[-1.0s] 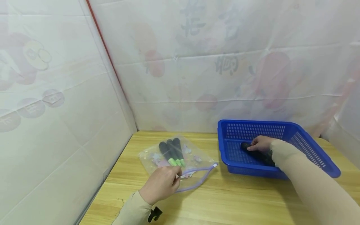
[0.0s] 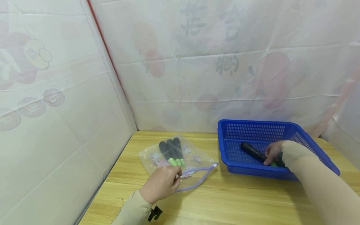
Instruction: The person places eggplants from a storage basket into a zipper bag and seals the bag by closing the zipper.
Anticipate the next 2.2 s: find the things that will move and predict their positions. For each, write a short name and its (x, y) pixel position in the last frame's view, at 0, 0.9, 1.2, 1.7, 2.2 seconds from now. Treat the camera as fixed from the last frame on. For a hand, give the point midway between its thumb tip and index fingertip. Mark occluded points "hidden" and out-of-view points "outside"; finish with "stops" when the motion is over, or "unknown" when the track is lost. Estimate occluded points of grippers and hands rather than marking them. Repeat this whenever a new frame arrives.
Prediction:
dark eggplant with green stem: (256, 154) (256, 150) (254, 147) (254, 144) (254, 140)
right hand: (274, 162) (271, 155) (269, 152) (267, 147) (265, 143)

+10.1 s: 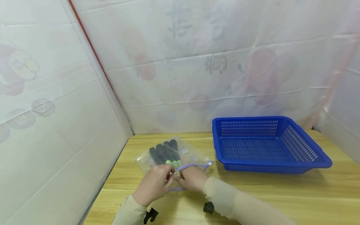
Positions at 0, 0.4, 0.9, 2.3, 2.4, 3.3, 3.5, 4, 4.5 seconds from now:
clear zipper bag with purple seal: (172, 162) (172, 162) (168, 161) (165, 161) (165, 161) (165, 163) (166, 164) (164, 166) (162, 165)
left hand: (178, 176) (176, 175) (168, 170) (158, 172) (161, 175) (172, 175) (181, 173) (187, 174) (182, 170)
right hand: (183, 181) (193, 178) (200, 169) (200, 166) (199, 165) (198, 162) (196, 163) (191, 169) (188, 171)

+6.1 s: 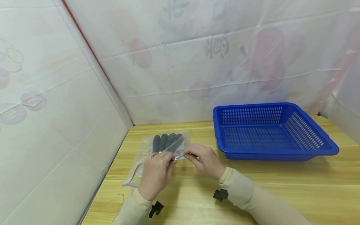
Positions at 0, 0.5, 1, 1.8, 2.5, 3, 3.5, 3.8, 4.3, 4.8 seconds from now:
dark eggplant with green stem: (156, 146) (157, 146) (157, 146) (159, 145) (160, 146) (161, 147) (161, 147) (161, 147) (163, 149) (164, 150)
clear zipper bag with purple seal: (160, 155) (162, 154) (164, 153) (167, 149) (170, 150) (171, 151) stops
left hand: (181, 162) (178, 160) (176, 159) (173, 158) (179, 161) (182, 163) (179, 164) (177, 164) (174, 164) (170, 166)
right hand: (189, 157) (194, 150) (197, 147) (203, 140) (186, 159) (186, 161) (190, 157) (193, 152) (198, 149) (201, 147)

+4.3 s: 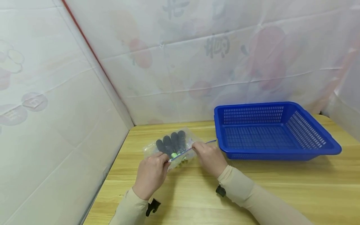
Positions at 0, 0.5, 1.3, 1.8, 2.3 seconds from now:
dark eggplant with green stem: (163, 149) (165, 150) (162, 150) (158, 156) (155, 152)
left hand: (174, 164) (171, 167) (179, 178) (189, 192) (188, 189)
right hand: (199, 149) (201, 147) (205, 151) (200, 164) (195, 161)

